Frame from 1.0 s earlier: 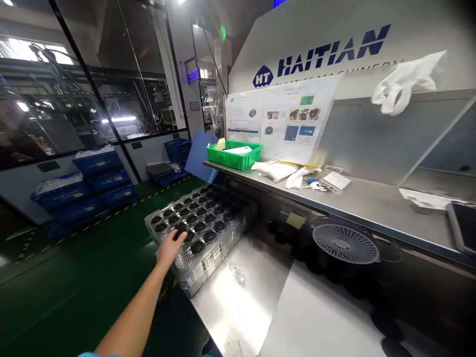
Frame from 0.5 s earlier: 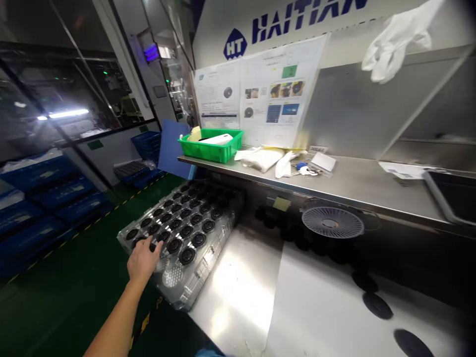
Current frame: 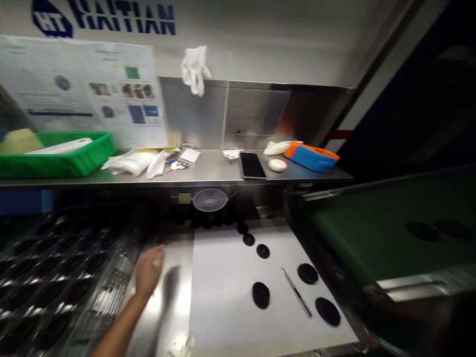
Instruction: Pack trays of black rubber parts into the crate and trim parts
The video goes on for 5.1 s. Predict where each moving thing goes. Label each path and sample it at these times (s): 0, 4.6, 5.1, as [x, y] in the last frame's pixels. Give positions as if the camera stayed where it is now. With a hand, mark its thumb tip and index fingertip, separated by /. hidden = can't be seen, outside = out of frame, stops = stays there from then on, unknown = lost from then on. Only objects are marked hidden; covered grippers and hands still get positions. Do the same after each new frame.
left hand: [163, 256]/[167, 249] outside outside

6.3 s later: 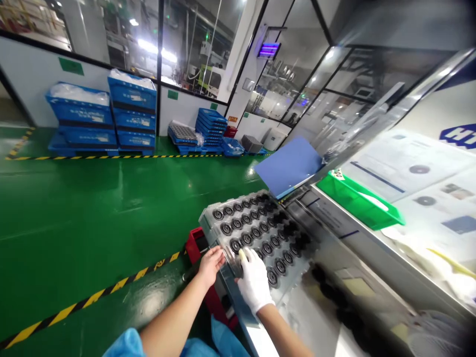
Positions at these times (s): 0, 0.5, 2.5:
left hand: [222, 251]/[220, 247] [224, 253]/[223, 252] [233, 248]/[231, 252]
right hand: [244, 276]/[241, 250] [243, 274]/[236, 249] [233, 247]/[227, 235]

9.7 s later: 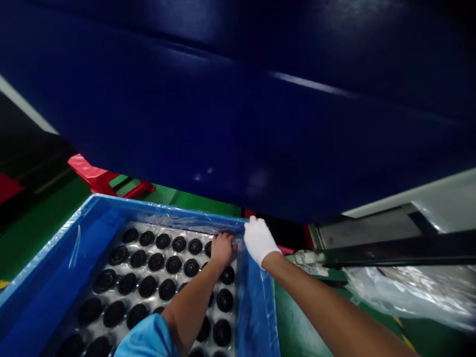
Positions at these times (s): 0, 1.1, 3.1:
clear plastic tray of black parts: [152, 295] [184, 256] [149, 306]
right hand: [250, 234]/[246, 236] [315, 265]/[304, 256] unknown

